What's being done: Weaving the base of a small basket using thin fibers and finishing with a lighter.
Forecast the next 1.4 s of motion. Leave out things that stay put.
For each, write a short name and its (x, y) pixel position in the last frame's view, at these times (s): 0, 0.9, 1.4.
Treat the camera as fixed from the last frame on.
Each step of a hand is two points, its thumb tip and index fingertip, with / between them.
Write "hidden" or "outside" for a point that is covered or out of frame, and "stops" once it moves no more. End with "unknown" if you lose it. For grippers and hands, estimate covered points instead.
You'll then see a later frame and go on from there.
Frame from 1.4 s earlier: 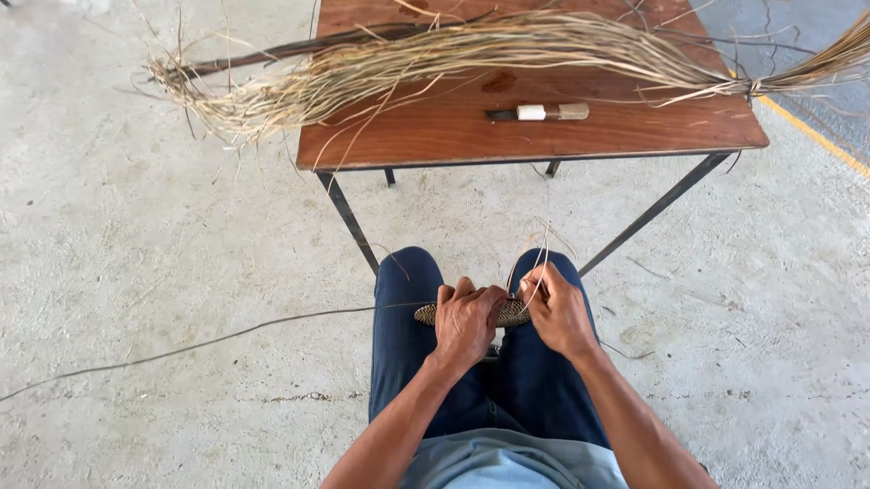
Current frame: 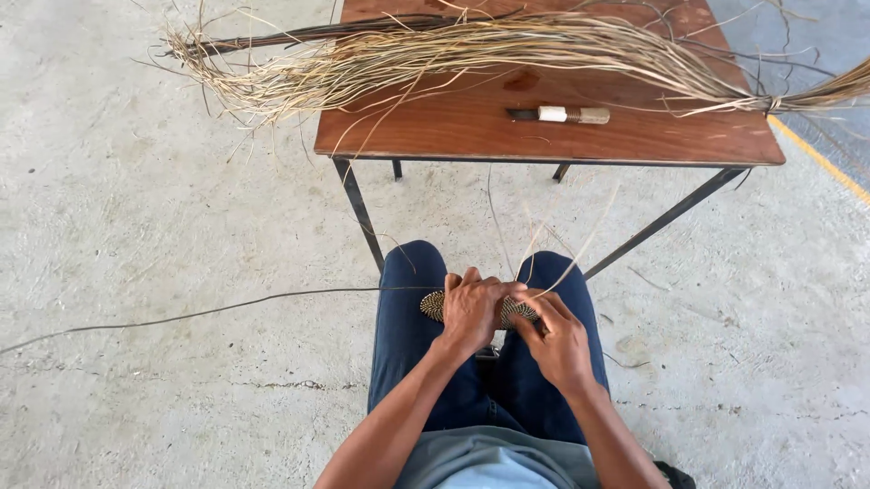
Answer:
thin pale weaving fiber: (571, 265) (527, 264) (697, 312)
right hand: (512, 323)/(515, 292) (519, 316)/(516, 302) (831, 258)/(805, 244)

